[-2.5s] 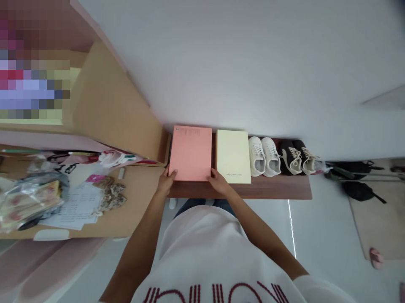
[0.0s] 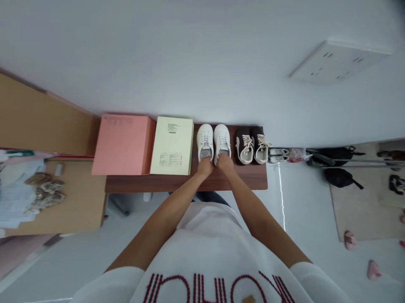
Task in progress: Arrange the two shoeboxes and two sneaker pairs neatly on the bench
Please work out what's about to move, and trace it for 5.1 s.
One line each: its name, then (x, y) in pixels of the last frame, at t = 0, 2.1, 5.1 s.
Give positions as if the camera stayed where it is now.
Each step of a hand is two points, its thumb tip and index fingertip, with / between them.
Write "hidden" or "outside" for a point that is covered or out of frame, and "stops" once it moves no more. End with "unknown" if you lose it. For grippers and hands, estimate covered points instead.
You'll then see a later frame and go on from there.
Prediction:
white sneaker: (205, 143) (209, 156) (209, 156)
black sneaker with white stripe: (244, 146) (248, 150) (205, 156)
black sneaker with white stripe: (260, 146) (264, 142) (212, 147)
left hand: (214, 163)/(214, 159) (248, 169)/(246, 163) (89, 150)/(113, 155)
right hand: (216, 160)/(216, 157) (269, 154)/(266, 156) (125, 158)/(144, 157)

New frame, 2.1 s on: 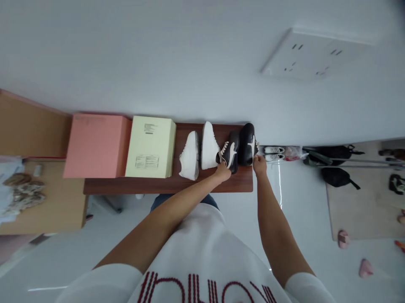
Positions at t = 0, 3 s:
black sneaker with white stripe: (231, 151) (172, 161)
black sneaker with white stripe: (248, 144) (177, 153)
left hand: (230, 172)/(229, 165) (55, 152)/(87, 157)
right hand: (254, 155)/(252, 158) (96, 160)/(120, 158)

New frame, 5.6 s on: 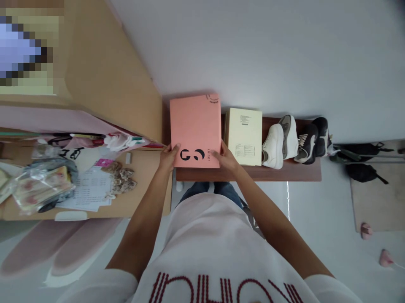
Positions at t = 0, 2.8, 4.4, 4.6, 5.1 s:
pale yellow shoebox: (244, 137) (253, 135) (253, 136) (255, 136) (257, 136)
left hand: (180, 143)/(178, 142) (236, 138)/(234, 144) (241, 143)/(235, 141) (236, 139)/(229, 139) (240, 142)/(240, 145)
right hand: (210, 150)/(215, 136) (261, 145)/(255, 145) (263, 149)/(260, 139) (271, 149)/(270, 138) (276, 148)/(273, 140)

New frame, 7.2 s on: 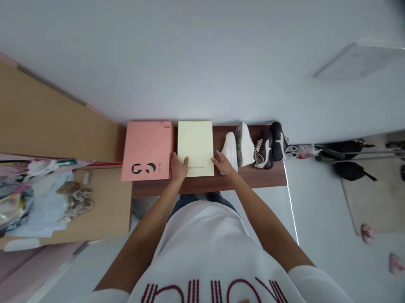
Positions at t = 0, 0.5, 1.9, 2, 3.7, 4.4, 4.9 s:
black sneaker with white stripe: (265, 149) (265, 149) (265, 149) (265, 149) (261, 146) (263, 140) (263, 140)
left hand: (188, 157)/(176, 151) (235, 168)/(226, 155) (234, 166)/(234, 160) (234, 164)/(233, 159) (265, 167)/(261, 165) (270, 159)/(269, 157) (270, 159)/(269, 157)
right hand: (211, 157)/(214, 151) (252, 157)/(254, 151) (241, 165)/(243, 160) (240, 165)/(242, 159) unknown

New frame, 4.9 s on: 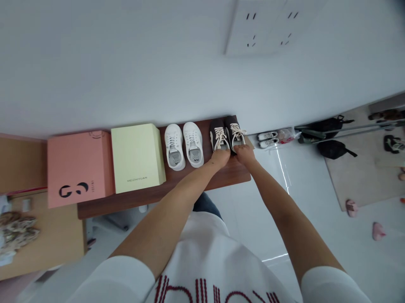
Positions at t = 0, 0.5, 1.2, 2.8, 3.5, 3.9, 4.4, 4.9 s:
pink shoebox: (80, 167) (80, 167) (80, 167) (71, 171) (76, 172) (76, 172) (76, 172) (73, 168)
pale yellow shoebox: (138, 158) (138, 158) (138, 158) (138, 158) (141, 159) (144, 157) (129, 165) hidden
black sneaker with white stripe: (219, 137) (216, 140) (212, 145) stops
right hand: (237, 156)/(236, 153) (235, 156)/(234, 152) (204, 171)/(204, 168) (66, 187)/(113, 166) (139, 178)/(154, 171) (158, 171)/(161, 171) unknown

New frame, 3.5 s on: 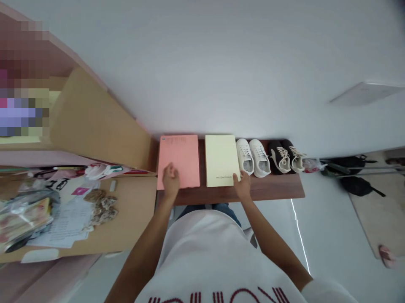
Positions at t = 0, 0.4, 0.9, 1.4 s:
left hand: (179, 170)/(175, 164) (218, 175)/(211, 171) (227, 183)/(219, 171) (198, 178)/(188, 167)

